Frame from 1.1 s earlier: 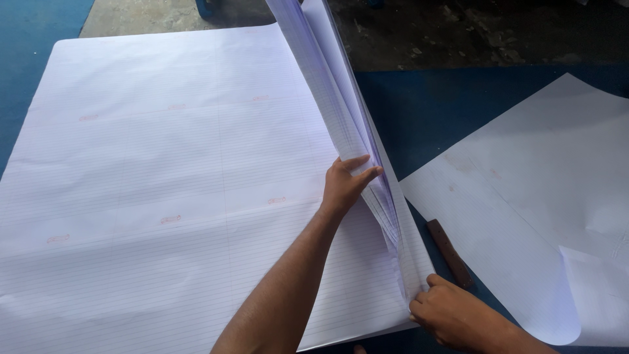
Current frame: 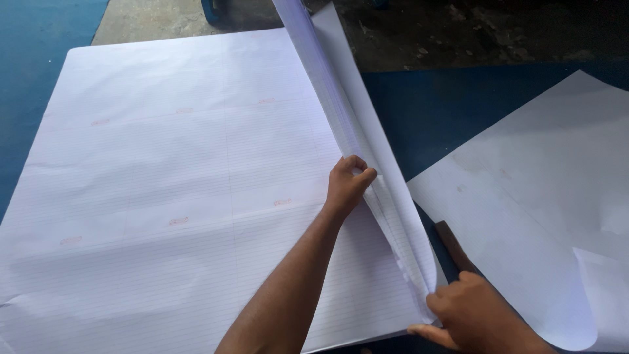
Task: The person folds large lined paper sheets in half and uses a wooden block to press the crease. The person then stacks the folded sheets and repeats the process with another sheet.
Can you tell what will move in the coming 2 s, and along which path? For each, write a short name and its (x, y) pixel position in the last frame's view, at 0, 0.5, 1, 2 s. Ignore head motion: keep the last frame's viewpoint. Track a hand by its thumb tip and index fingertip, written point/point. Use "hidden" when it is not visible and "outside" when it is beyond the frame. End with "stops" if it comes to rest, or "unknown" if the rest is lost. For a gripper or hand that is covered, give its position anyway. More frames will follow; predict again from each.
left hand: (371, 173)/(366, 174) (367, 170)/(363, 171) (361, 158)/(342, 149) (363, 241)/(369, 247)
right hand: (422, 335)/(447, 318) (391, 205)/(394, 216) (409, 215)/(412, 211) (424, 248)/(426, 252)

